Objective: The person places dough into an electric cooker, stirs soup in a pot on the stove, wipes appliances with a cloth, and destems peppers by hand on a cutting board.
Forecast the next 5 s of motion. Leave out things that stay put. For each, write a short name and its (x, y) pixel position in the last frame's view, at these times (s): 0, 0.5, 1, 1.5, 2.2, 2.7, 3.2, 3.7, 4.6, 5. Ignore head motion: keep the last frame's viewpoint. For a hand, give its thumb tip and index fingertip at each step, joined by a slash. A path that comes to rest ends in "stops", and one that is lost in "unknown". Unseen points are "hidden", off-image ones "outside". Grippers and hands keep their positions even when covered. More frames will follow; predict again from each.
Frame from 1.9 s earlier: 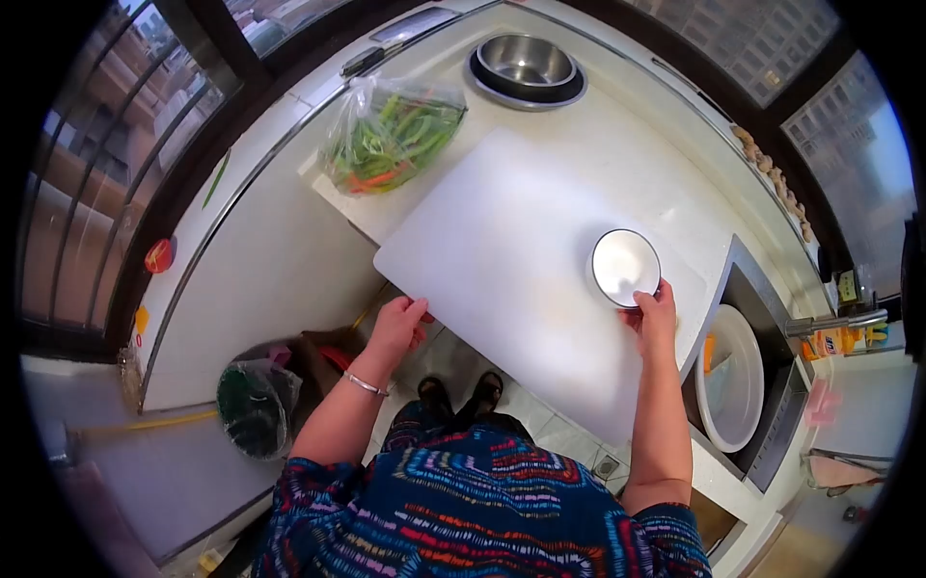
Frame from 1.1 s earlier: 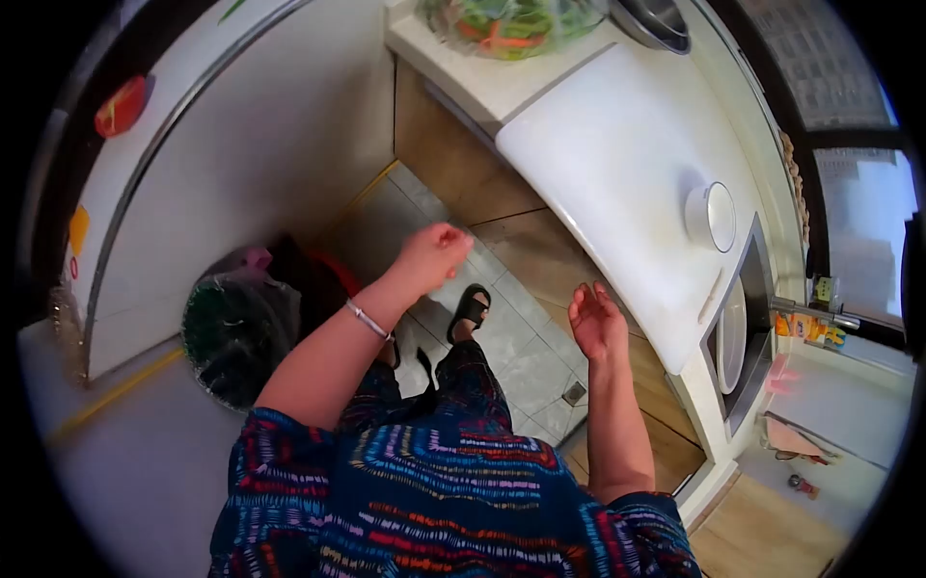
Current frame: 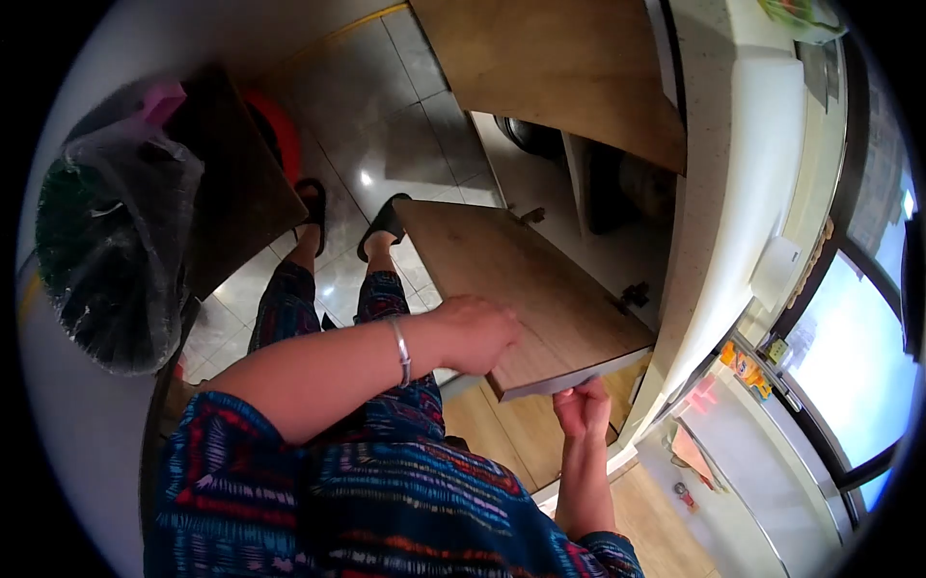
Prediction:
wooden cabinet door: (528, 296) (495, 310) (498, 279) stops
wooden cabinet door: (557, 65) (557, 65) (503, 76) (310, 63) (280, 2) stops
left hand: (494, 346)/(501, 343) (461, 378)/(477, 368) (460, 242)/(458, 173) (296, 112)/(284, 83) (227, 33)/(211, 22) (230, 27)/(218, 19) (227, 38)/(218, 31) (236, 99)/(223, 85) (318, 289)/(317, 271) (311, 303)/(309, 284)
right hand: (584, 382)/(590, 357) (604, 229)/(611, 210) (518, 220)/(548, 165) (337, 178)/(313, 82) (470, 227)/(471, 199) (476, 244)/(472, 220) (467, 237)/(465, 218) (460, 236)/(457, 217) (468, 246)/(462, 225) (481, 231)/(477, 215)

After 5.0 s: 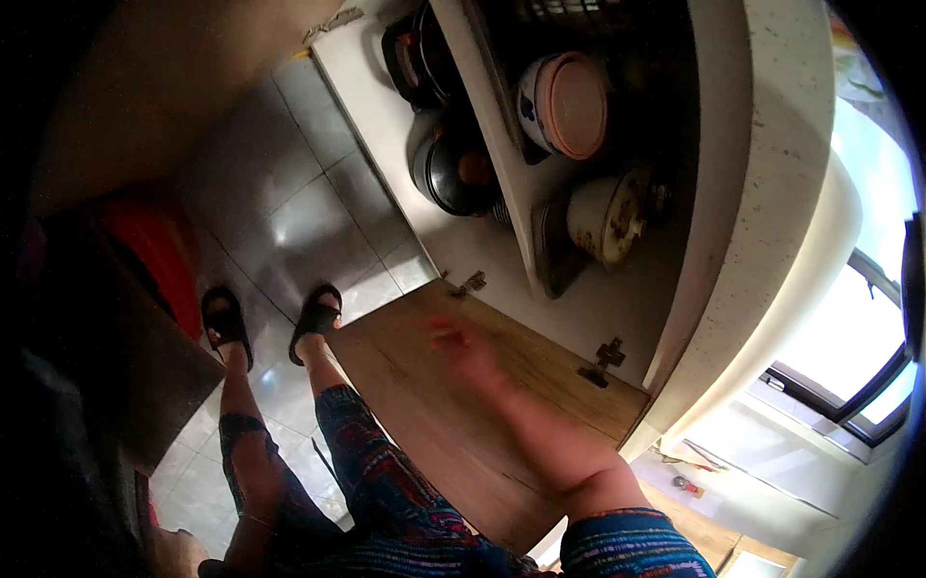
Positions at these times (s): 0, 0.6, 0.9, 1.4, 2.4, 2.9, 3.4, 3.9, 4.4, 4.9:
right hand: (438, 343)/(428, 325) (534, 205)/(535, 193) (607, 212)/(612, 204) (623, 223)/(636, 217) (623, 226)/(635, 216) (619, 237)/(631, 225) (616, 240)/(624, 224) (623, 230)/(641, 219) (472, 416)/(464, 374) (554, 501)/(555, 488)

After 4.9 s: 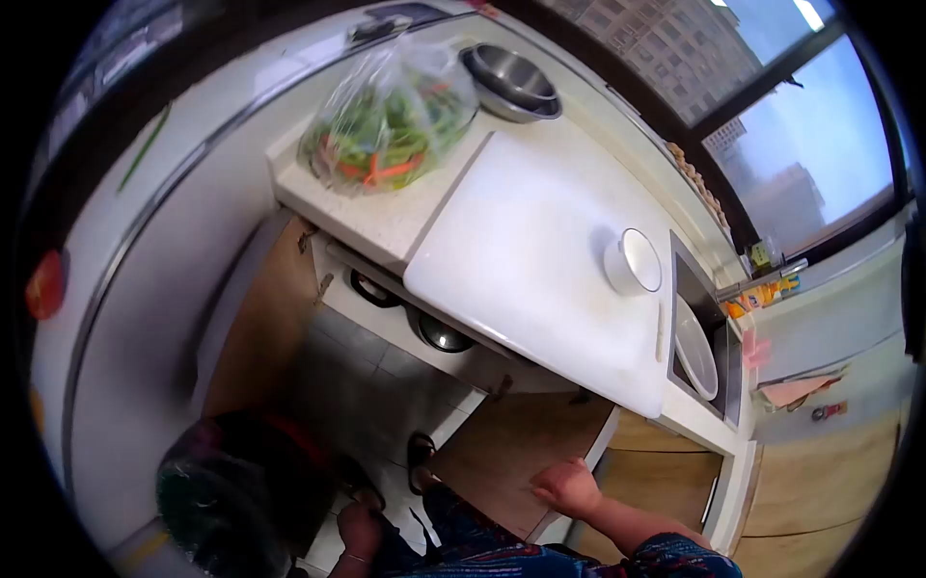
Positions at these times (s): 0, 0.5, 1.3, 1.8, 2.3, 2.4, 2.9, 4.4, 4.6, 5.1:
wooden cabinet door: (514, 460) (523, 445) (521, 406) (529, 399) (545, 396) (558, 399) hidden hidden hidden hidden
wooden cabinet door: (258, 318) (258, 318) (260, 310) (257, 313) (291, 317) (307, 313) (339, 310) hidden hidden hidden
clear plastic bag of peppers: (388, 123) (388, 123) (388, 123) (388, 123) (388, 123) (388, 123) (388, 123) (412, 133) (418, 96) (468, 41)
left hand: (373, 518)/(371, 511) (352, 514)/(351, 503) (239, 377)/(213, 343) (240, 387)/(212, 344) (310, 392)/(287, 362) (353, 391)/(332, 366) (449, 289)/(442, 295) (408, 84)/(387, 78) (396, 29)/(384, 28) outside
right hand: (535, 491)/(536, 483) (522, 469)/(526, 467) (521, 452)/(517, 415) (525, 435)/(520, 398) (524, 442)/(523, 414) (538, 437)/(542, 408) (651, 325)/(652, 308) (456, 77)/(453, 72) (534, 65)/(532, 70) (602, 43)/(582, 51)

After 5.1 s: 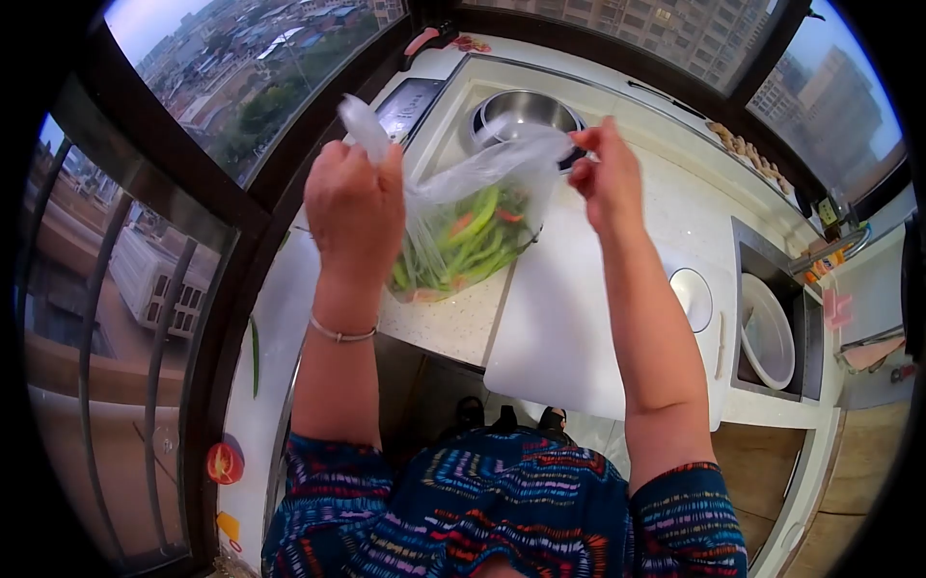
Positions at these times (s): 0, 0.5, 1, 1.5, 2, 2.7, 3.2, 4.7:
clear plastic bag of peppers: (463, 231) (440, 240) (432, 251) (431, 257) (439, 266) (433, 275) (417, 278) (429, 275)
bunch of green peppers: hidden hidden hidden hidden hidden hidden (462, 254) (559, 173)
left hand: (388, 157)/(376, 166) (312, 215)/(330, 211) (265, 292)/(300, 258) (288, 303)/(319, 264) (320, 383)/(328, 243) (357, 413)/(319, 251) (361, 422)/(314, 278) (382, 431)/(330, 298)
right hand: (600, 126)/(582, 143) (432, 200)/(426, 210) (525, 238)/(530, 221) (455, 282)/(455, 266) (489, 257)/(465, 238) (465, 233)/(456, 232) (451, 268)/(439, 264) (536, 210)/(539, 165)

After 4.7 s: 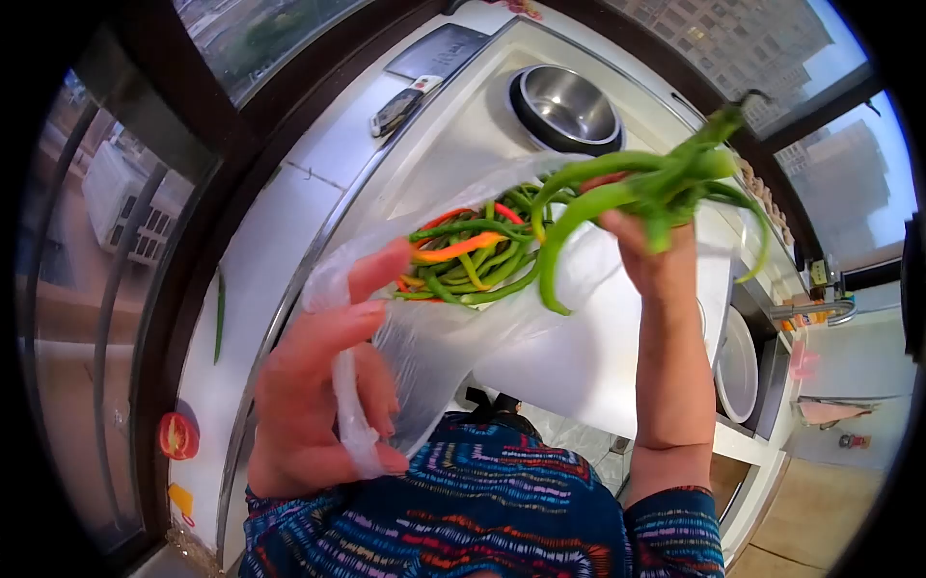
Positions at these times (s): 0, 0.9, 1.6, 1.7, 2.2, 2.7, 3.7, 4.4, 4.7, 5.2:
clear plastic bag of peppers: (463, 260) (565, 257) (548, 247) (543, 249) (497, 250) (534, 252) (587, 258) (596, 278) (553, 271) (488, 271)
bunch of green peppers: (651, 188) (845, 267) (649, 259) (634, 270) stops
curved orange-green pepper: (456, 249) (456, 249) (456, 249) (456, 249) (456, 249) (436, 250) (629, 319) (584, 353) stops
left hand: (422, 479)/(371, 302) (476, 479)/(447, 248) (478, 493)/(460, 267) (472, 493)/(454, 275) (475, 489)/(439, 286) (469, 490)/(428, 306) (480, 473)/(447, 266) (493, 496)/(434, 284) (473, 517)/(449, 323) (446, 516)/(418, 365)
right hand: (610, 218)/(623, 168) (862, 304)/(869, 279) (643, 267)/(647, 240) (637, 274)/(636, 247) (500, 255)/(498, 245) (454, 249)/(453, 246) (636, 342)/(634, 334) (593, 261)/(595, 246) (501, 356)/(497, 339) (478, 201)/(479, 198)

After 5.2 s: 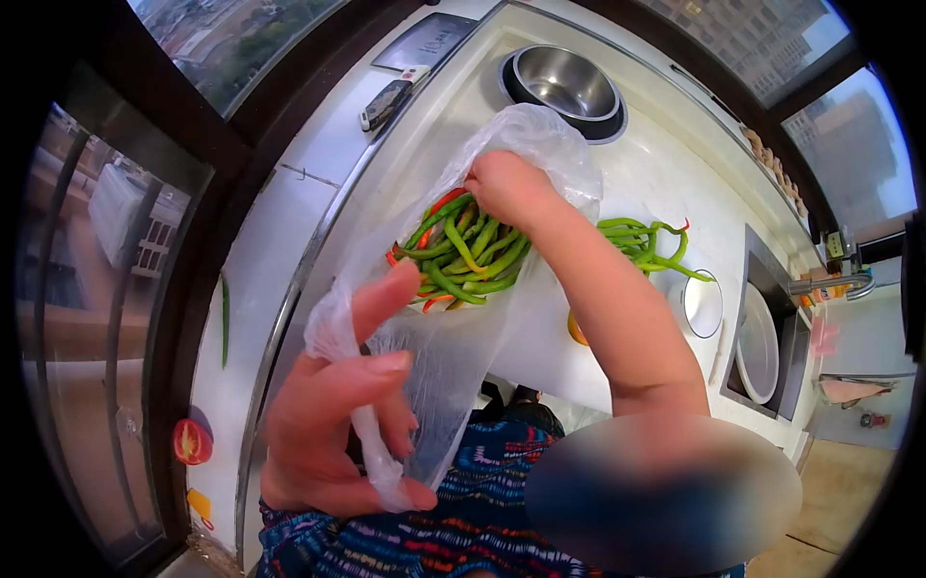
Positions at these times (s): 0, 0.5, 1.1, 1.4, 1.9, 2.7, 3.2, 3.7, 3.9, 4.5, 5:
clear plastic bag of peppers: (463, 253) (458, 246) (461, 248) (446, 262) (484, 260) (469, 265) (471, 256) (443, 248) (445, 252) (475, 258) (510, 251)
green pepper with orange tip: hidden hidden hidden hidden (509, 186) (485, 218) (492, 214) (468, 193) (468, 193) hidden hidden
pair of red and orange-green peppers: hidden hidden hidden hidden hidden hidden hidden (408, 282) (411, 275) (552, 174) (494, 222)
left hand: (435, 514)/(384, 356) (451, 498)/(400, 348) (453, 504)/(403, 341) (440, 504)/(374, 330) (452, 512)/(395, 333) (441, 511)/(392, 358) (432, 505)/(385, 354) (433, 507)/(373, 394) (430, 509)/(375, 401) (439, 480)/(385, 337) (445, 259)/(452, 210)
right hand: (474, 187)/(476, 183) (454, 177)/(452, 175) (457, 179)/(455, 172) (482, 181)/(478, 168) (534, 180)/(534, 170) (490, 231)/(493, 218) (423, 266)/(418, 243) (428, 294)/(439, 278) (434, 289)/(435, 277) (621, 156)/(597, 144) (486, 255)/(487, 247)

